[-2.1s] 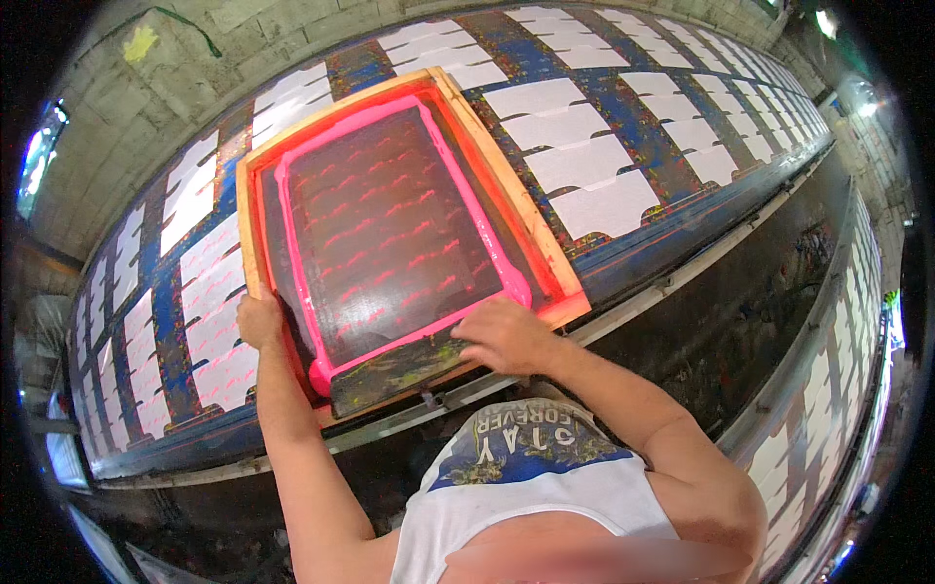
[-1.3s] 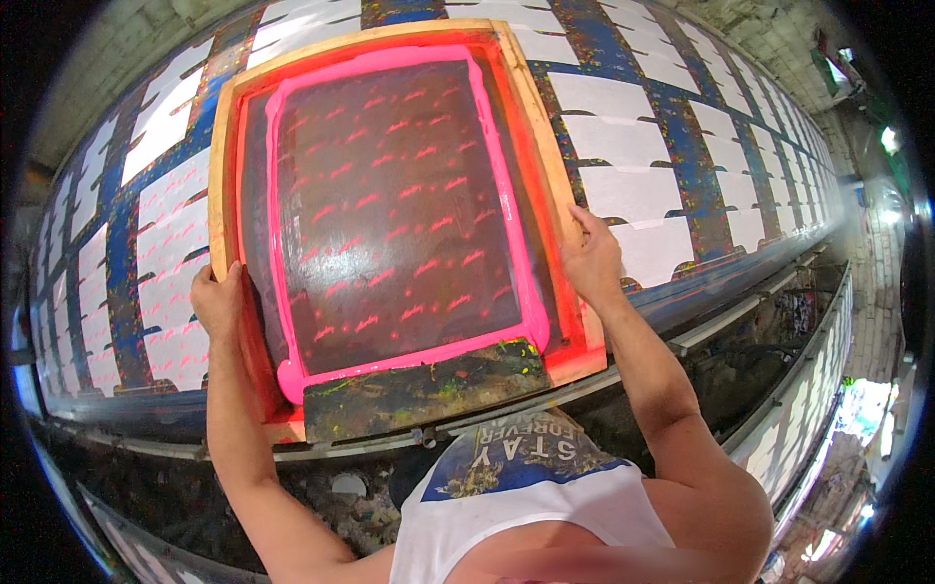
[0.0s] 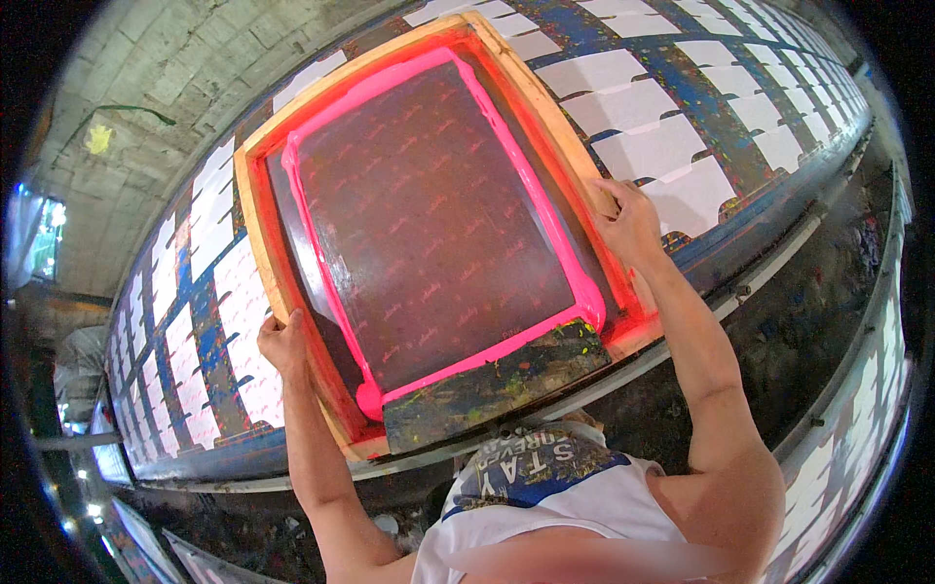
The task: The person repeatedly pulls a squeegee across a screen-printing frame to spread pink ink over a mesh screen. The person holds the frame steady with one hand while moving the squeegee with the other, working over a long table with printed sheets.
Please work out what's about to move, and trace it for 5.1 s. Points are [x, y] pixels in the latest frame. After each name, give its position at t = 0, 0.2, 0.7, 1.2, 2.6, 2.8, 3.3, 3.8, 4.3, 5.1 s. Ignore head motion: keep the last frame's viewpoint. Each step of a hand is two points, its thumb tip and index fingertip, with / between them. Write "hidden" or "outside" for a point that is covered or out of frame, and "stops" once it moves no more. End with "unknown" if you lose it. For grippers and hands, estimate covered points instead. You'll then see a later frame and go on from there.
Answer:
dark paint-splattered squeegee: [497, 387] [498, 383] [488, 381] [486, 349] [379, 113] [384, 126] [447, 271] [478, 366] [478, 368] [487, 377]
left hand: [294, 312]/[290, 315] [296, 308]/[294, 315] [316, 303]/[305, 317] [314, 287]/[299, 294] [302, 302]/[285, 302] [300, 300]/[285, 301] [302, 286]/[287, 287] [305, 294]/[289, 304] [294, 300]/[283, 323] [301, 313]/[292, 331]
right hand: [595, 207]/[596, 178] [597, 208]/[595, 177] [543, 400]/[517, 382] [502, 356]/[478, 343] [381, 114]/[364, 114] [386, 130]/[377, 129] [457, 274]/[436, 269] [472, 392]/[465, 360] [584, 274]/[583, 240] [590, 217]/[583, 187]

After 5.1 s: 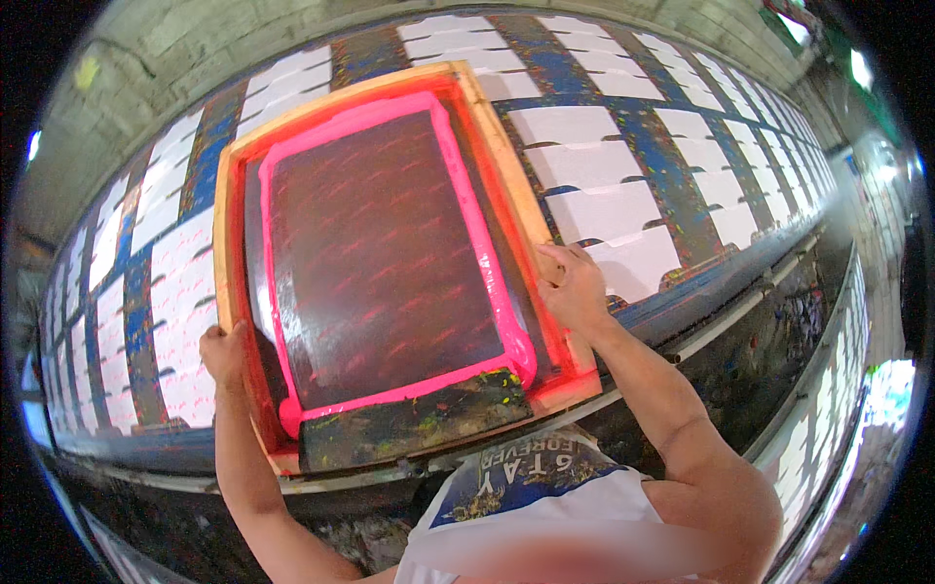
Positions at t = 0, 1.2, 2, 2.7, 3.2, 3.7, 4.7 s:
wooden screen-printing frame: [383, 255] [601, 191] [580, 202] [595, 205] [580, 207] [575, 205] [583, 204]
dark paint-splattered squeegee: [416, 420] [641, 334] [650, 326] [648, 322] [590, 185] [545, 88] [621, 244]
left hand: [239, 322]/[229, 338] [441, 249]/[433, 276] [464, 249]/[436, 263] [476, 227]/[453, 234] [462, 238]/[433, 240] [461, 247]/[437, 247] [462, 231]/[430, 231]
right hand: [543, 278]/[541, 247] [700, 226]/[698, 205] [680, 333]/[670, 315] [666, 323]/[645, 311] [600, 190]/[581, 177] [552, 92]/[535, 86] [628, 246]/[612, 238]

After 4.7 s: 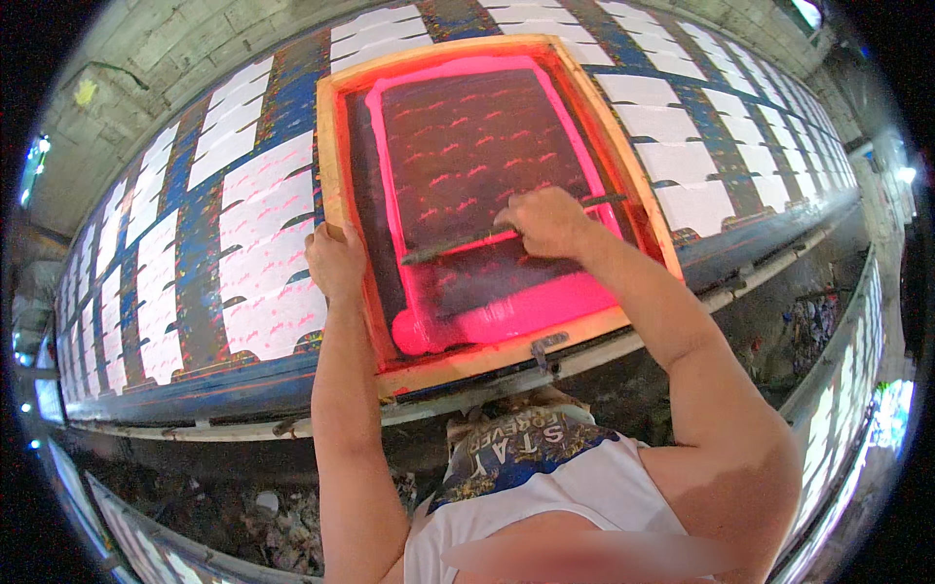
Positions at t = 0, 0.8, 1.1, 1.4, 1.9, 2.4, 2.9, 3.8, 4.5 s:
wooden screen-printing frame: [485, 187] [485, 187] [500, 185] [495, 181] [497, 176] [568, 152] [661, 143] [602, 171] [645, 167]
dark paint-splattered squeegee: [517, 229] [534, 330] [523, 327] [526, 338] [536, 339] [608, 306] [700, 274] [735, 252] [727, 254]
left hand: [346, 224]/[323, 225] [338, 223]/[317, 237] [330, 229]/[311, 252] [332, 235]/[314, 258] [330, 244]/[317, 268] [379, 204]/[368, 225] [530, 171]/[528, 184] [521, 181]/[500, 190] [550, 168]/[535, 169]
right hand: [524, 231]/[507, 223] [573, 335]/[567, 305] [651, 250]/[655, 221] [631, 228]/[638, 187] [639, 200]/[632, 164] [689, 174]/[683, 146] [739, 181]/[736, 158] [739, 272]/[734, 256] [725, 267]/[718, 250]

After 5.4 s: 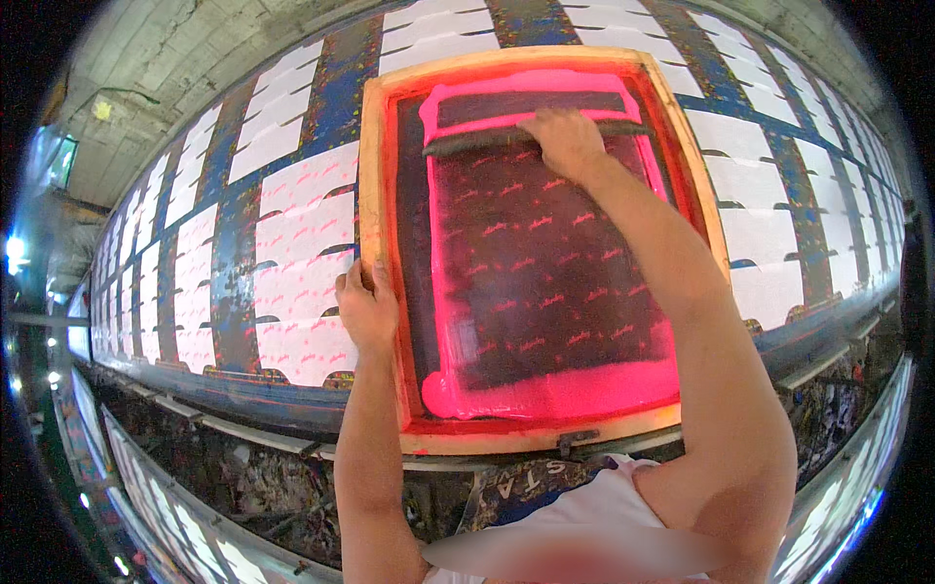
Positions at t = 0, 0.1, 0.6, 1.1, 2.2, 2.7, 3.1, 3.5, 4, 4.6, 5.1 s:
wooden screen-printing frame: [541, 237] [537, 234] [536, 239] [541, 242] [533, 222] [559, 239] [564, 238] [625, 224] [727, 215] [744, 218] [732, 223]
dark paint-splattered squeegee: [538, 134] [533, 108] [535, 97] [567, 264] [576, 412] [573, 409] [578, 417] [649, 396] [752, 364] [766, 360] [752, 354]
left hand: [376, 263]/[359, 260] [375, 266]/[360, 264] [371, 264]/[363, 267] [387, 252]/[367, 255] [373, 248]/[350, 265] [378, 261]/[357, 276] [373, 266]/[358, 275] [412, 245]/[399, 253] [578, 231]/[557, 233] [631, 234]/[602, 232] [639, 233]/[611, 238]
right hand: [543, 137]/[527, 127] [537, 112]/[523, 104] [537, 99]/[524, 90] [582, 266]/[559, 252] [681, 363]/[688, 340] [698, 284]/[713, 242] [713, 277]/[718, 241] [757, 254]/[759, 223] [806, 260]/[809, 235] [815, 257]/[818, 240] [787, 367]/[784, 353]

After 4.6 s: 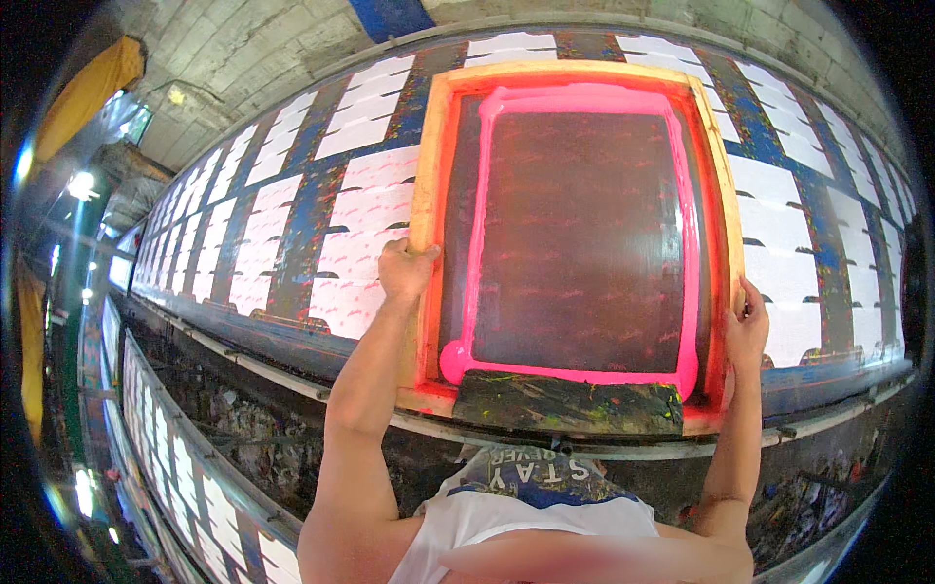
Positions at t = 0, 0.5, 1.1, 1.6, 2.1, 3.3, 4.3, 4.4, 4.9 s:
wooden screen-printing frame: [577, 241] [577, 249] [560, 254] [569, 251] [571, 248] [578, 253] [591, 252] [584, 244] [595, 246]
dark paint-splattered squeegee: [570, 404] [574, 397] [578, 375] [582, 275] [579, 122] [581, 369] [576, 403] stops
left hand: [437, 249]/[417, 247] [453, 250]/[433, 253] [459, 242]/[442, 237] [450, 243]/[436, 244] [436, 247]/[426, 251] [451, 238]/[429, 228] [425, 235]/[403, 246] [426, 235]/[405, 247] [422, 250]/[411, 248]
right hand: [727, 303]/[740, 281] [610, 426]/[597, 403] [592, 412]/[587, 377] [597, 281]/[576, 258] [584, 128]/[573, 121] [584, 380]/[575, 358] [712, 331]/[728, 297] [708, 319]/[727, 286] [726, 304]/[732, 268]

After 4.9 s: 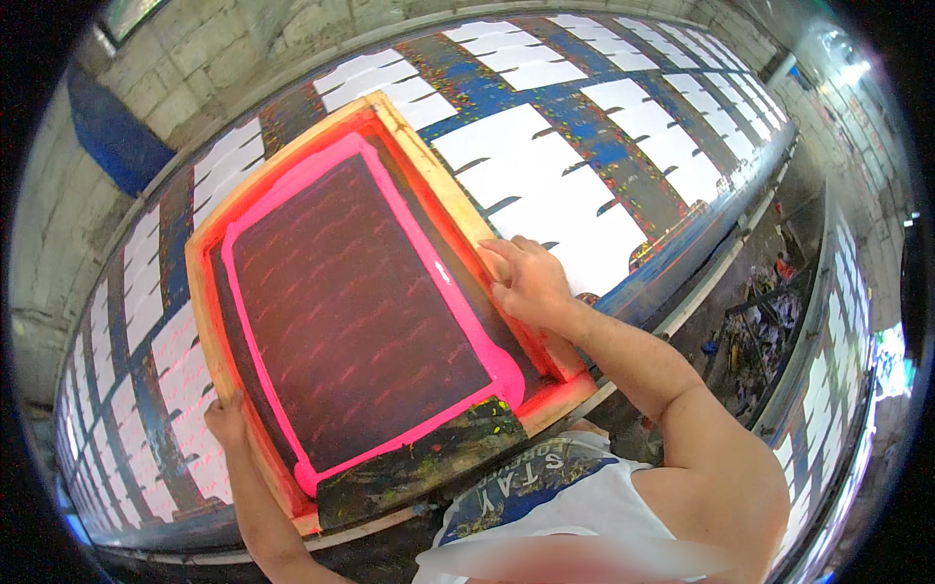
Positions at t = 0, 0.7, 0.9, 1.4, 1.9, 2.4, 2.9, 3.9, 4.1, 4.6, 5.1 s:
wooden screen-printing frame: [354, 310] [500, 217] [529, 207] [541, 199] [536, 212] [544, 210] [537, 214] [522, 215] [527, 218] [536, 210] [531, 210]
dark paint-splattered squeegee: [424, 464] [584, 352] [609, 338] [618, 327] [628, 312] [627, 307] [566, 229] [477, 114] [505, 146] [601, 274] [627, 313]
left hand: [239, 394]/[231, 397] [348, 313]/[335, 319] [384, 294]/[369, 300] [401, 285]/[384, 295] [422, 272]/[404, 288] [427, 265]/[402, 265] [416, 268]/[394, 272] [410, 280]/[387, 287] [406, 277]/[384, 284] [415, 262]/[391, 269] [406, 262]/[382, 275]
right hand: [506, 281]/[492, 244] [631, 195]/[622, 169] [644, 192]/[639, 164] [653, 191]/[649, 166] [656, 314]/[640, 304] [642, 320]/[623, 299] [578, 231]/[554, 221] [482, 115]/[469, 113] [512, 146]/[499, 145] [609, 278]/[593, 271] [629, 345]/[615, 315]

